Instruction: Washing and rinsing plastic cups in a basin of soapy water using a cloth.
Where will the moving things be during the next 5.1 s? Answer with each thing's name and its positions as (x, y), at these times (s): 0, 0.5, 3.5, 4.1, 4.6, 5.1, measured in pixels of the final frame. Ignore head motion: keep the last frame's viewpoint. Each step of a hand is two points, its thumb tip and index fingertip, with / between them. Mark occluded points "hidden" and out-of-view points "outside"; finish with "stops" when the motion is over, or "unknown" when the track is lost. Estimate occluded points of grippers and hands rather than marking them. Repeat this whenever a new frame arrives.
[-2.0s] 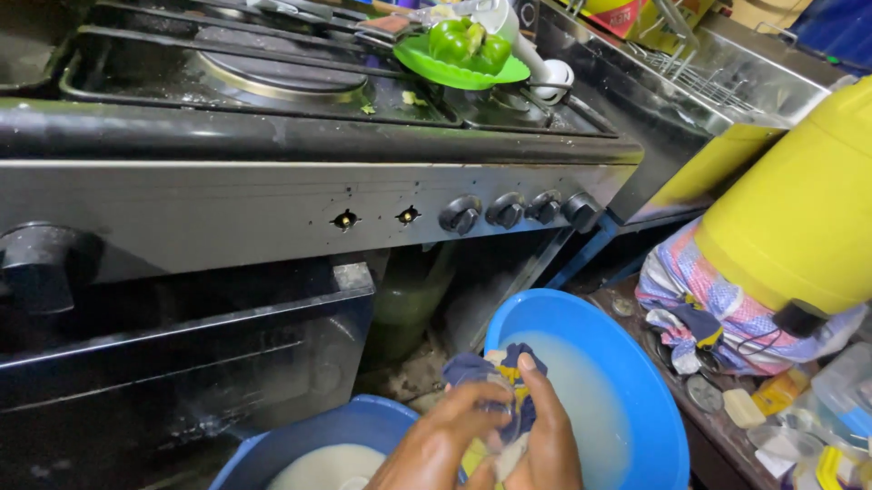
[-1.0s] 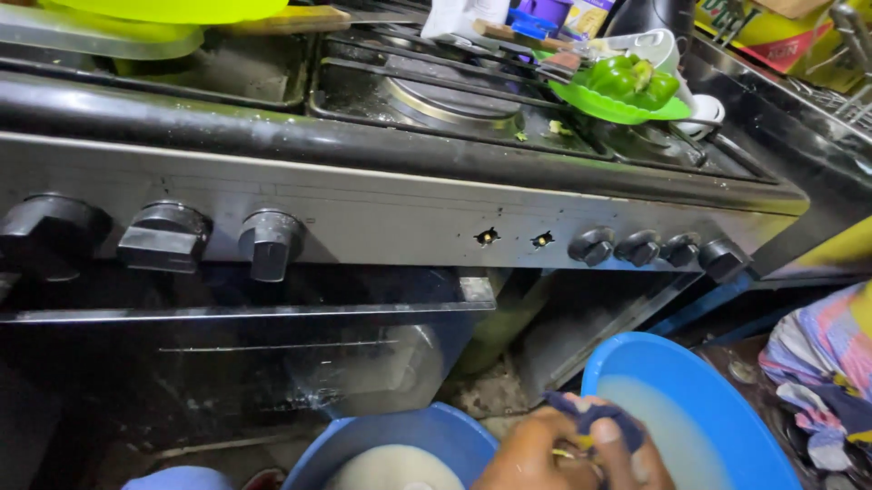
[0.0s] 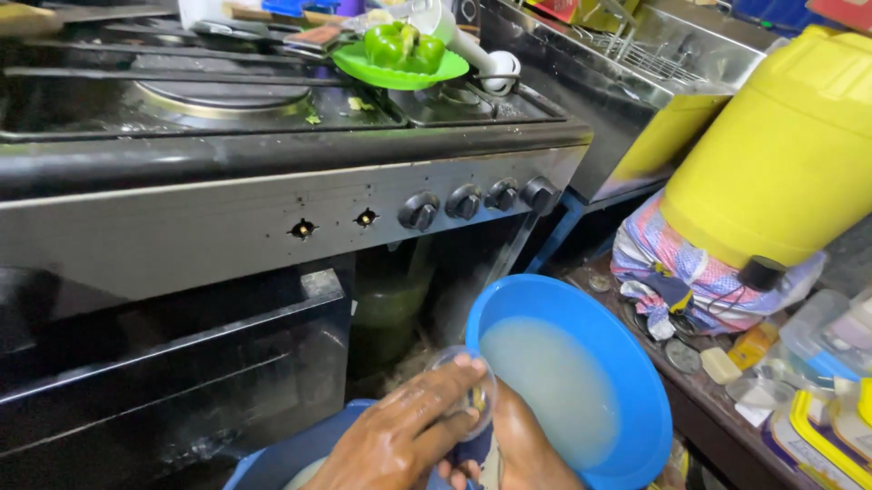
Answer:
navy, beige and yellow cloth: (477, 436) (498, 373) hidden (377, 435) (559, 378) (605, 376)
small clear plastic lid: (461, 392) (435, 363) hidden hidden hidden hidden
left hand: (473, 458)/(478, 408) (433, 381)/(447, 376) unknown
right hand: (470, 372)/(450, 443) (519, 347)/(473, 357) unknown

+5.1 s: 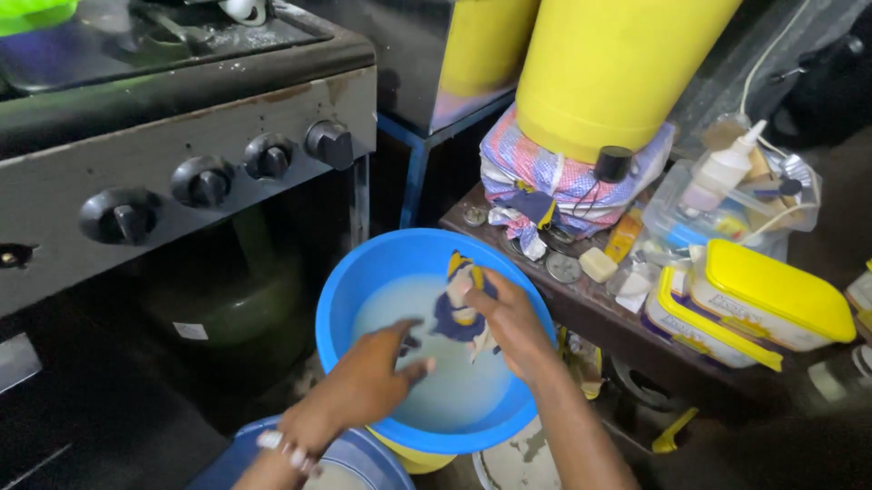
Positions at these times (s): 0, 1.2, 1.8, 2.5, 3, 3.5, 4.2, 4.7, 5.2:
navy, beige and yellow cloth: (463, 302) (439, 266) (446, 317) (442, 274) (448, 285) (434, 342) (439, 272) (400, 341) (426, 250)
left hand: (433, 359)/(424, 318) (403, 215)/(389, 221) (440, 315)/(439, 304) (434, 254)/(444, 256) (420, 257)/(423, 257) (415, 314)/(412, 317) (438, 255)/(440, 238) (392, 321)/(395, 288) (446, 282)/(446, 269)
right hand: (464, 284)/(470, 262) (488, 255)/(475, 246) (446, 312)/(449, 313) (430, 248)/(437, 237) (470, 278)/(464, 266) (428, 345)/(433, 339) (436, 277)/(435, 263) (417, 351)/(408, 348) (428, 250)/(429, 231)

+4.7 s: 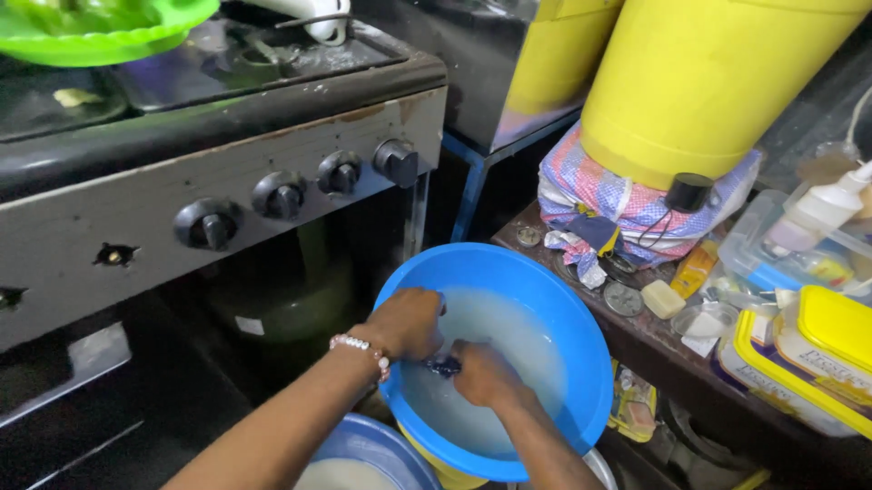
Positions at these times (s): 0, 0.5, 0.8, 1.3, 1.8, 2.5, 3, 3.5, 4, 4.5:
navy, beige and yellow cloth: (441, 363) (479, 276) (508, 279) (484, 309) (498, 315) (458, 345) (468, 315) (486, 329) hidden hidden
left hand: (435, 344)/(440, 308) (498, 311)/(498, 297) (476, 327)/(474, 317) (484, 301)/(487, 294) (485, 300)/(500, 276) (447, 323)/(450, 326) (483, 310)/(467, 325) (496, 359)/(490, 358) (484, 376)/(481, 373) (472, 336)/(461, 342)
right hand: (457, 376)/(448, 371) (482, 276)/(485, 256) (543, 265)/(553, 242) (469, 339)/(478, 285) (478, 326)/(485, 333) (451, 363)/(458, 356) (465, 327)/(468, 313) (517, 363)/(498, 315) (494, 349)/(502, 336) (482, 349)/(476, 346)

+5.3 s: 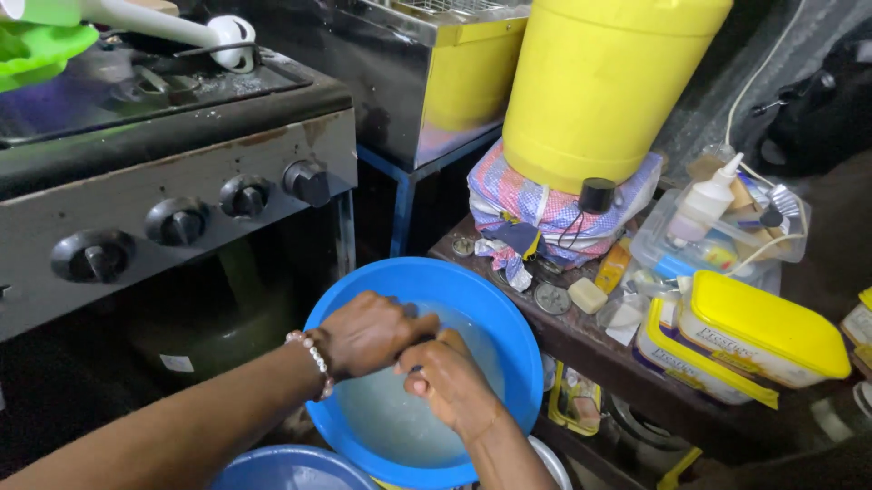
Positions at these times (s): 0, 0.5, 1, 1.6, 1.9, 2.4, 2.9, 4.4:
navy, beige and yellow cloth: hidden hidden hidden (409, 355) (412, 337) (414, 339) (408, 334) hidden
left hand: (417, 343)/(422, 329) (415, 398)/(414, 383) (405, 387)/(415, 386) (402, 361)/(400, 360) (399, 344)/(394, 344) (406, 328)/(397, 329) (394, 349)/(396, 333) (391, 333)/(378, 346)
right hand: (403, 366)/(406, 345) (416, 369)/(408, 335) (414, 349)/(417, 346) (423, 345)/(421, 340) (422, 344)/(420, 335) (389, 359)/(395, 351) (395, 357)/(409, 318) (397, 361)/(385, 354)

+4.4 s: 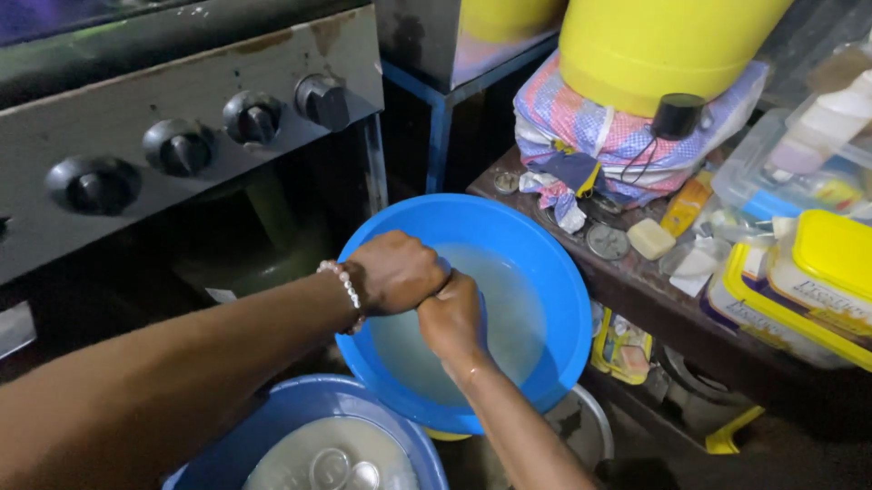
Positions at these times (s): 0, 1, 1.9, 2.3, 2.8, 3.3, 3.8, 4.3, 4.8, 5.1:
navy, beige and yellow cloth: hidden (286, 377) (253, 381) (308, 349) (202, 348) (168, 424) (222, 386) (223, 409) (237, 379) (256, 397)
left hand: (425, 275)/(412, 288) (245, 362)/(256, 396) (175, 401)/(219, 368) (127, 458)/(155, 460) (165, 377)/(155, 407) (113, 338)/(111, 376) (94, 333)/(106, 366) (126, 364)/(117, 353) (161, 394)/(144, 305) (152, 369)/(158, 351)
right hand: (433, 303)/(420, 295) (323, 373)/(320, 328) (321, 331)/(300, 325) (370, 270)/(366, 252) (222, 284)/(226, 274) (190, 381)/(227, 373) (324, 314)/(304, 319) (333, 293)/(320, 320) (322, 321)/(348, 289) (341, 355)/(343, 331)

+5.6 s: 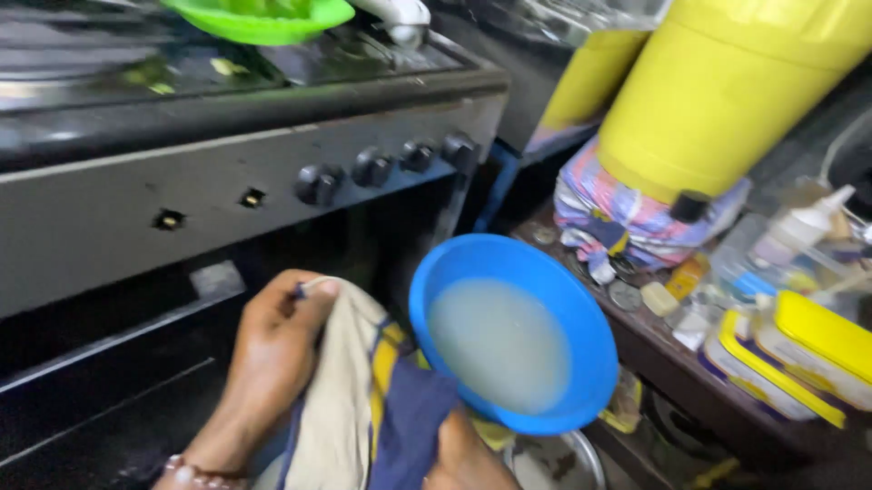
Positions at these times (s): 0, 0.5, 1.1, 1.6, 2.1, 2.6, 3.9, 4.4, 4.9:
navy, beige and yellow cloth: (365, 402) (545, 366) (705, 306) (689, 296) (661, 315) (608, 324) (376, 329) (376, 336) (377, 345)
small clear plastic lid: hidden hidden hidden (531, 335) (522, 316) (534, 281) (370, 343) (359, 360) (346, 380)
left hand: (335, 285)/(339, 295) (399, 323)/(403, 327) (504, 385)/(504, 374) (534, 321)/(533, 330) (525, 306)/(521, 305) (547, 281)/(543, 286) (381, 360)/(384, 343) (341, 354)/(355, 341) (345, 393)/(366, 373)
right hand: (482, 365)/(486, 338) (589, 339)/(587, 315) (691, 262)/(678, 245) (671, 256)/(655, 240) (638, 272)/(619, 256) (591, 282)/(571, 267) (403, 310)/(387, 299) unknown

